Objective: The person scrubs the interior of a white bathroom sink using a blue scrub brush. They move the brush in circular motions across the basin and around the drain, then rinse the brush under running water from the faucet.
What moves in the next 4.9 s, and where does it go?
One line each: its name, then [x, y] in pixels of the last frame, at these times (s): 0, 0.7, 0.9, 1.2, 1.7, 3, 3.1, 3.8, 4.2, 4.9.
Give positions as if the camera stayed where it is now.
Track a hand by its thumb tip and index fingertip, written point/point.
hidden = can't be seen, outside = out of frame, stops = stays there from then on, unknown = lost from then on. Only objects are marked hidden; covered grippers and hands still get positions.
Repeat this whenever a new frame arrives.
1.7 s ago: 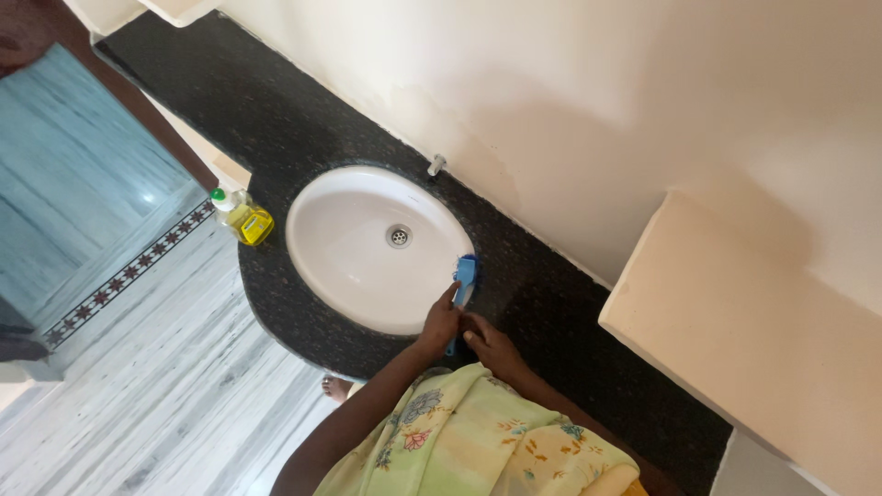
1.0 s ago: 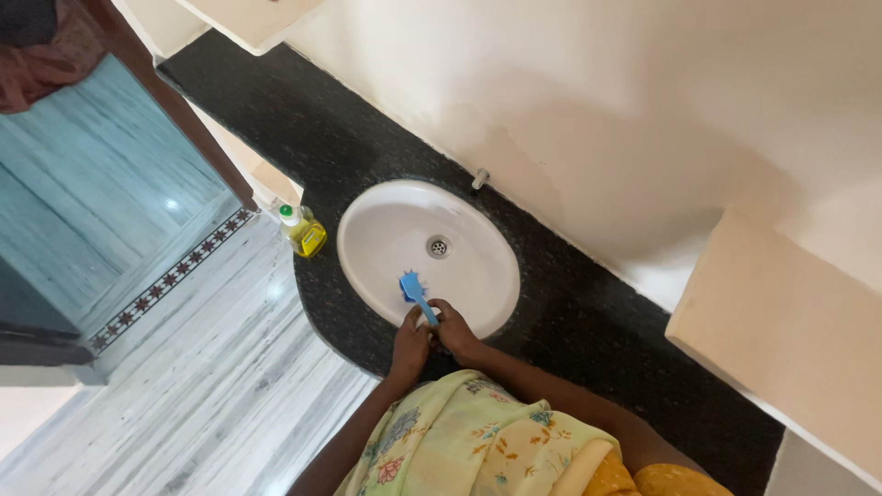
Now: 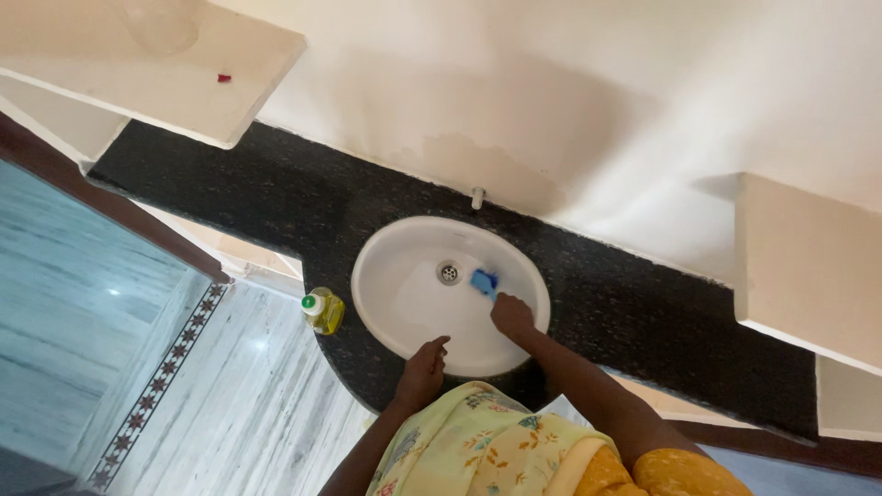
blue scrub brush: [487, 285] [407, 287] [444, 262] [487, 319] [455, 353] [443, 301] [464, 290] [403, 297] [508, 270] [472, 274]
left hand: [441, 354]/[446, 334] [447, 363]/[452, 353] [446, 366]/[451, 356] [450, 357]/[452, 345] [510, 381]/[508, 340] [461, 370]/[451, 330] [460, 371]/[454, 334] [456, 374]/[459, 364] [454, 372]/[457, 365] [445, 375]/[448, 368]
right hand: [492, 307]/[495, 309] [433, 305]/[435, 304] [467, 280]/[467, 276] [510, 334]/[511, 336] [503, 367]/[499, 372] [466, 312]/[469, 316] [471, 306]/[476, 311] [445, 306]/[440, 300] [526, 279]/[526, 279] [491, 289]/[497, 290]

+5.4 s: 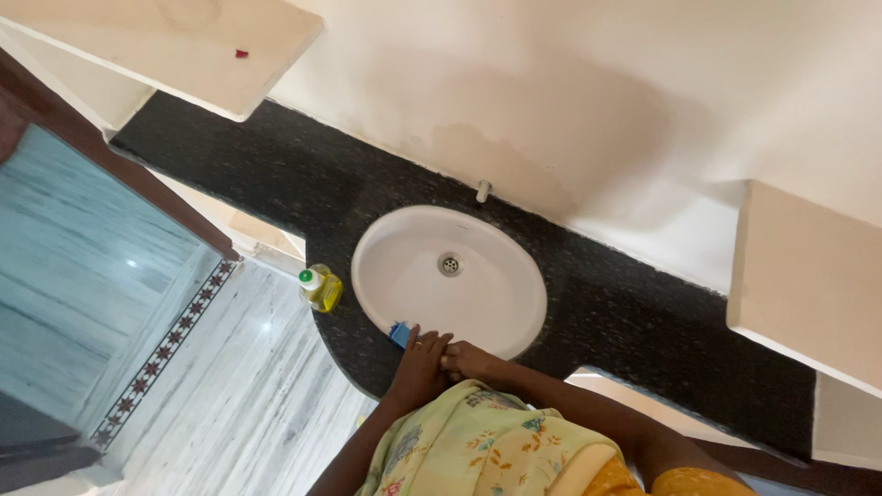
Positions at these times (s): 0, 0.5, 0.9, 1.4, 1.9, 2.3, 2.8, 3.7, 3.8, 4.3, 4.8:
blue scrub brush: [401, 335] [538, 307] [503, 341] [518, 234] [530, 222] [519, 196] [586, 310] [476, 355] [510, 351] [437, 371] [377, 331]
yellow liquid soap bottle with green cap: [320, 288] [320, 288] [320, 288] [320, 288] [320, 288] [320, 288] [320, 288] [320, 288] [320, 288] [320, 288] [320, 257]
left hand: [450, 368]/[451, 333] [575, 352]/[588, 318] [544, 384]/[543, 343] [507, 371]/[511, 356] [495, 373]/[499, 358] [528, 355]/[532, 343] [618, 363]/[631, 329] [515, 369]/[512, 347] [537, 385]/[534, 362] [356, 316]/[320, 305] [334, 261]/[306, 248]
right hand: [445, 362]/[442, 370] [566, 338]/[569, 339] [546, 357]/[548, 360] [544, 246]/[545, 256] [555, 229]/[555, 244] [546, 209]/[546, 219] [624, 325]/[626, 336] [515, 342]/[518, 340] [546, 342]/[552, 343] [475, 354]/[481, 354] [413, 318]/[418, 317]

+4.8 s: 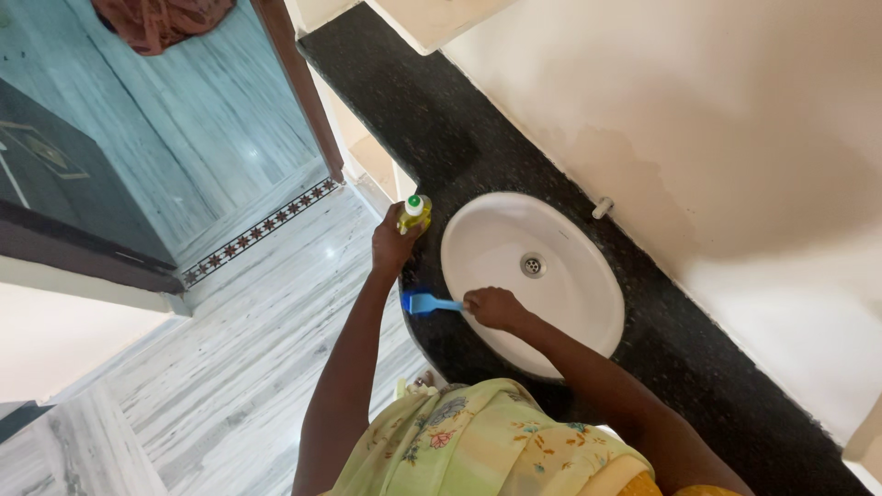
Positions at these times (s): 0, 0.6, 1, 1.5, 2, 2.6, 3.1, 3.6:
blue scrub brush: [429, 303] [419, 292] [436, 204] [538, 186] [482, 183] [565, 226] [639, 298] [575, 388]
yellow liquid soap bottle with green cap: [413, 215] [385, 214] [393, 218] [396, 219] [410, 216] stops
left hand: [422, 224]/[402, 202] [394, 224]/[376, 211] [400, 229]/[380, 217] [404, 232]/[386, 212] [396, 240]/[372, 216] [437, 303]/[431, 285] [602, 372]/[613, 350] [622, 455]/[629, 417]
right hand: [466, 306]/[469, 307] [459, 292]/[463, 297] [469, 222]/[471, 227] [544, 214]/[542, 224] [501, 210]/[499, 216] [588, 253]/[587, 257] [662, 324]/[662, 337] [610, 425]/[611, 431]

